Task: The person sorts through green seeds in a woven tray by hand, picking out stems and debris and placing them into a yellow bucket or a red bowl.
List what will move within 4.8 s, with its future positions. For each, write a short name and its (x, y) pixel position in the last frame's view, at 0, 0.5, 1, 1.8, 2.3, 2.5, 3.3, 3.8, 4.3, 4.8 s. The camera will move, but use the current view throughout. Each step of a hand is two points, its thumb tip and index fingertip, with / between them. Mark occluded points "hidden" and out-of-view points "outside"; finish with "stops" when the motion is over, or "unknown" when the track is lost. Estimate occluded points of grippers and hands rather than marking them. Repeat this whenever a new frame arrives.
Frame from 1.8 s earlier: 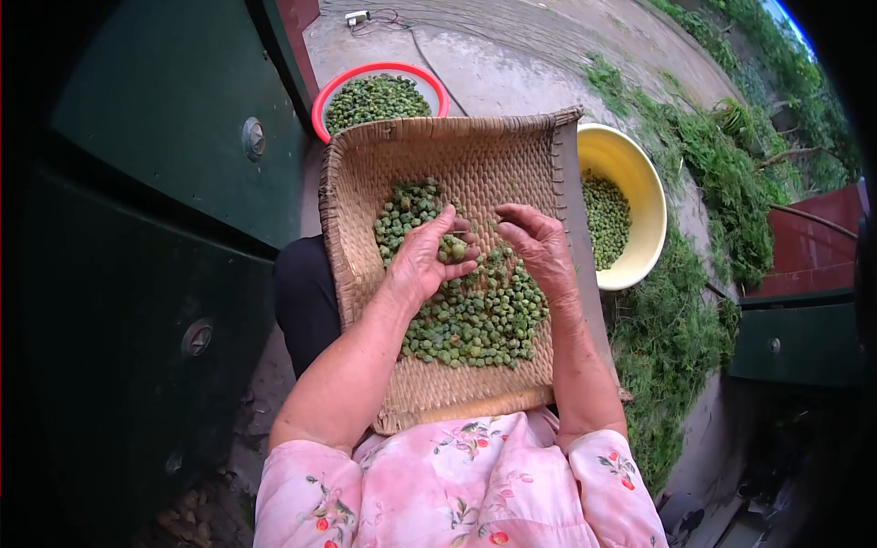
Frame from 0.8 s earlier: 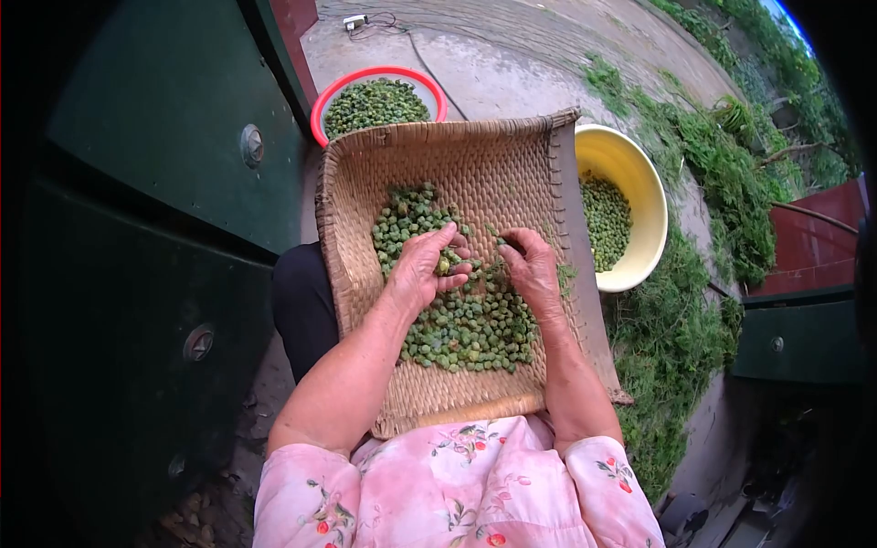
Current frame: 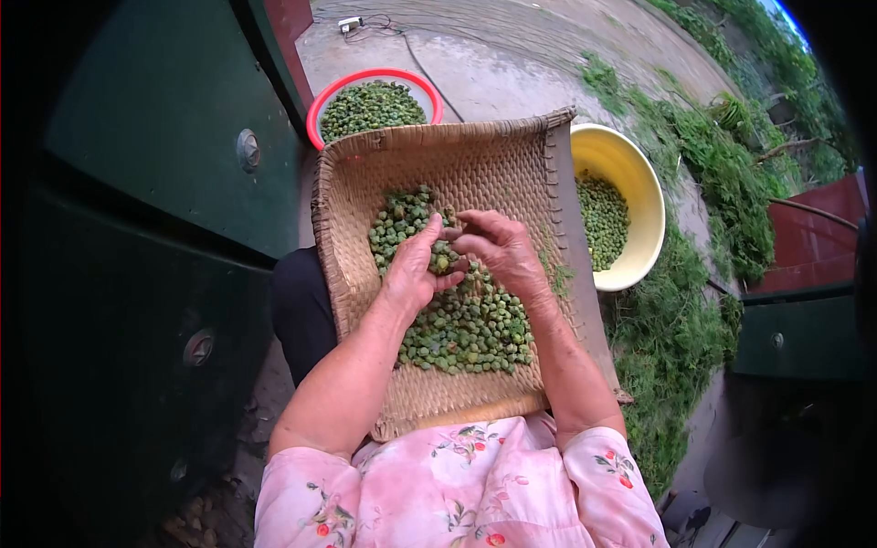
handful of green seeds: (443, 258) (446, 266) (447, 265) (451, 273) (458, 281) (451, 269) (454, 272) (455, 269) (447, 248) (488, 275)
left hand: (435, 213)/(452, 235) (455, 233)/(459, 242) (457, 232)/(458, 241) (473, 241)/(472, 247) (484, 256)/(478, 262) (471, 236)/(470, 244) (473, 238)/(472, 245) (469, 239)/(468, 241) (435, 211)/(452, 223) (473, 235)/(497, 244)
right hand: (471, 234)/(469, 220) (511, 242)/(516, 225) (513, 239)/(511, 222) (482, 256)/(482, 240) (497, 244)/(493, 233) (529, 224)/(530, 212) (489, 254)/(488, 240) (499, 240)/(495, 225) (519, 229)/(501, 227) (522, 242)/(487, 237)

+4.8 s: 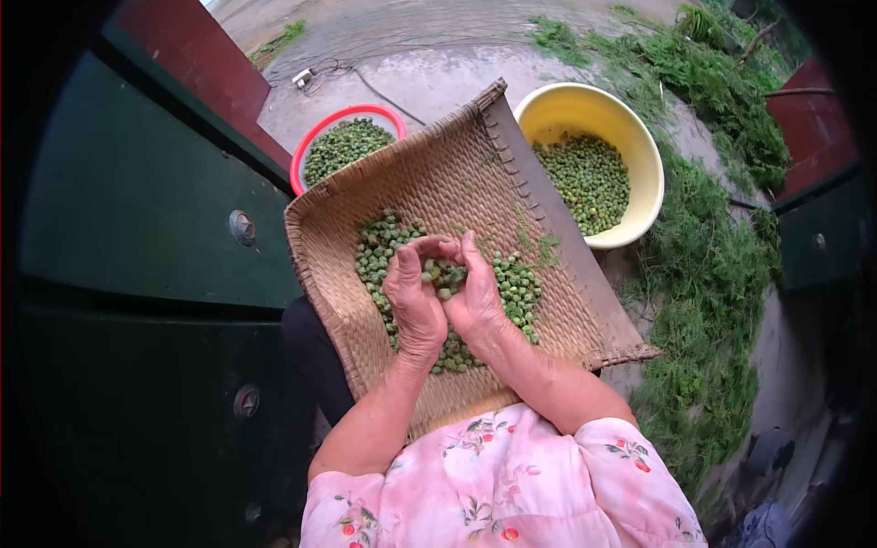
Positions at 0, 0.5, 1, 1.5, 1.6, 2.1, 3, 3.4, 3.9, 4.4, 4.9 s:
handful of green seeds: (443, 275) (454, 287) (585, 200) hidden hidden hidden hidden hidden hidden hidden hidden
left hand: (398, 247)/(437, 245) (423, 254)/(446, 244) (400, 237)/(417, 238) (401, 234)/(415, 237) (404, 237)/(418, 239) (448, 249)/(465, 260) (449, 251)/(469, 264) (445, 250)/(464, 263) stops
right hand: (474, 233)/(443, 239) (470, 243)/(446, 250) (621, 184)/(590, 185) (588, 191)/(583, 188) (538, 229)/(536, 223) (513, 248)/(511, 236) (489, 263)/(493, 250) (498, 254)/(496, 248) (494, 254)/(491, 243) (479, 267)/(477, 254) (480, 260)/(477, 247)

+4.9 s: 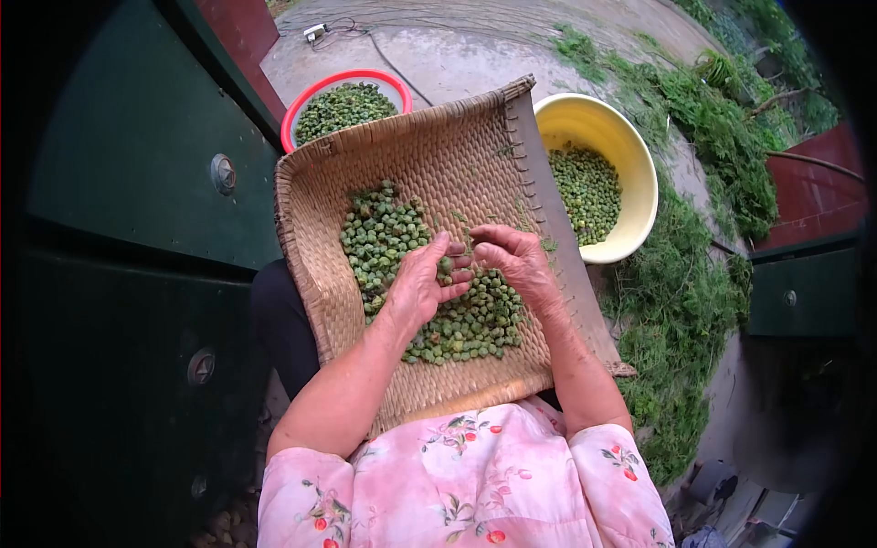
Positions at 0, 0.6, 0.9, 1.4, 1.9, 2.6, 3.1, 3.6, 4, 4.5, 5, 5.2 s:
handful of green seeds: (445, 270) (445, 272) (446, 273) (444, 275) (452, 275) (456, 281) (432, 259) (427, 264) (446, 305) (459, 300) (446, 298) (448, 298)
left hand: (442, 232)/(458, 250) (443, 235)/(457, 252) (445, 235)/(460, 253) (445, 236)/(456, 254) (453, 235)/(465, 254) (463, 241)/(473, 260) (433, 222)/(443, 236) (428, 227)/(439, 238) (439, 258)/(458, 276) (452, 254)/(471, 273) (443, 254)/(457, 272) (447, 255)/(459, 273)
right hand: (482, 253)/(480, 240) (492, 258)/(494, 251) (481, 254)/(478, 243) (485, 266)/(483, 259) (488, 256)/(482, 244) (495, 267)/(495, 252) (442, 352)/(438, 326) (453, 340)/(447, 325) (492, 300)/(490, 280) (539, 287)/(537, 272) (522, 309)/(519, 294) (539, 284)/(539, 274)

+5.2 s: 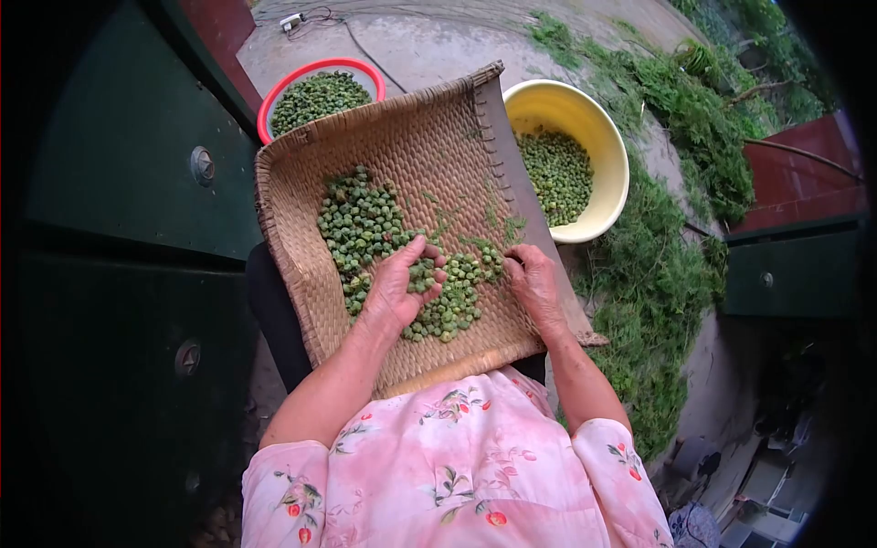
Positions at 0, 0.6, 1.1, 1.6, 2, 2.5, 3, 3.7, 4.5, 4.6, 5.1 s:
handful of green seeds: (421, 275) (433, 282) stops
left hand: (419, 234)/(431, 251) (430, 241)/(446, 262) (439, 247)/(446, 265) (435, 246)/(444, 262) (428, 243)/(444, 261) (426, 241)/(442, 260) (429, 244)/(444, 260) (430, 245)/(442, 263) (440, 249)/(449, 263) stops
right hand: (509, 261)/(509, 252) (507, 258)/(509, 254) (490, 265)/(489, 245) (486, 266)/(487, 248) (487, 265)/(486, 250) (488, 260)/(487, 242) (475, 265)/(477, 249) (484, 255)/(477, 244) (491, 273)/(489, 264) (490, 278)/(490, 268) (483, 281)/(477, 266)

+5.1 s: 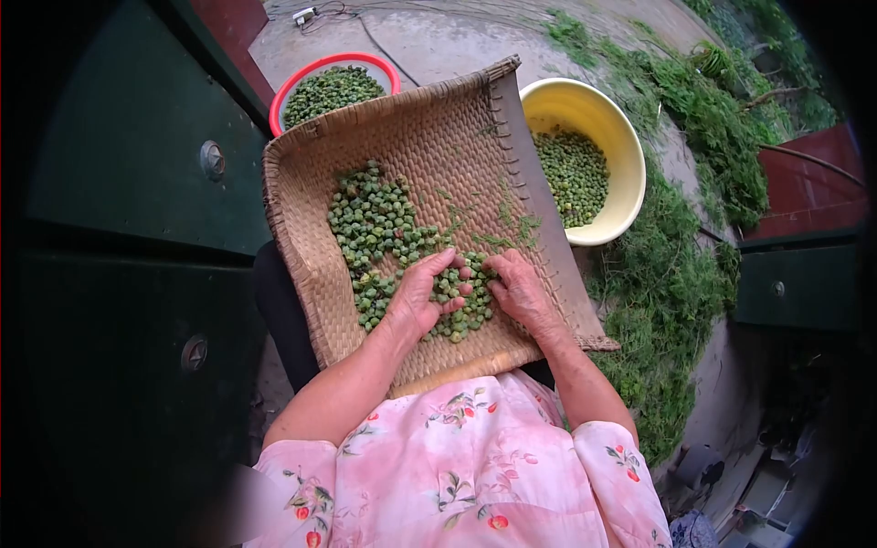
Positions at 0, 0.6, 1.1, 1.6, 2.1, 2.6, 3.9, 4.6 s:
left hand: (449, 248)/(458, 261) (450, 248)/(459, 262) (445, 240)/(460, 257) (425, 241)/(450, 252) (442, 257)/(458, 248) (450, 280)/(458, 247) (368, 225)/(387, 227) (361, 192)/(380, 199)
right hand: (496, 282)/(490, 267) (489, 286)/(492, 266) (476, 262)/(477, 241) (482, 242)/(446, 241) (481, 247)/(457, 246) (472, 254)/(447, 260) (553, 220)/(547, 207) (479, 242)/(469, 227)

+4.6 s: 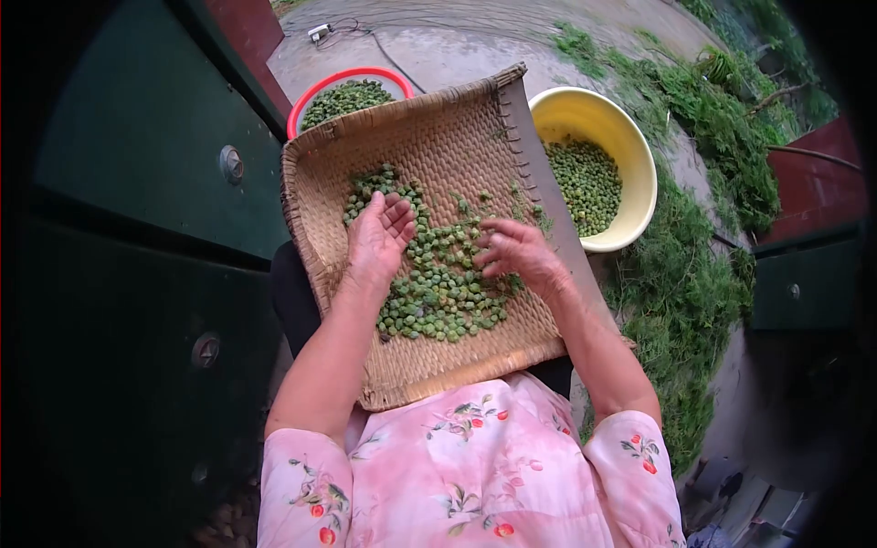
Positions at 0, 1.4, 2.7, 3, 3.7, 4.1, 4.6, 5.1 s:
left hand: (375, 192)/(394, 199) (448, 239)/(447, 226) (466, 240)/(468, 233) (458, 233)/(462, 227) (450, 211)/(459, 224) (425, 195)/(442, 213) (410, 190)/(433, 211) (403, 189)/(426, 207)
right hand: (492, 239)/(482, 227) (481, 234)/(479, 238) (557, 271)/(558, 268) (617, 272)/(618, 260) (501, 219)/(501, 208) (508, 180)/(509, 173) (479, 196)/(480, 190) (468, 206)/(465, 191)

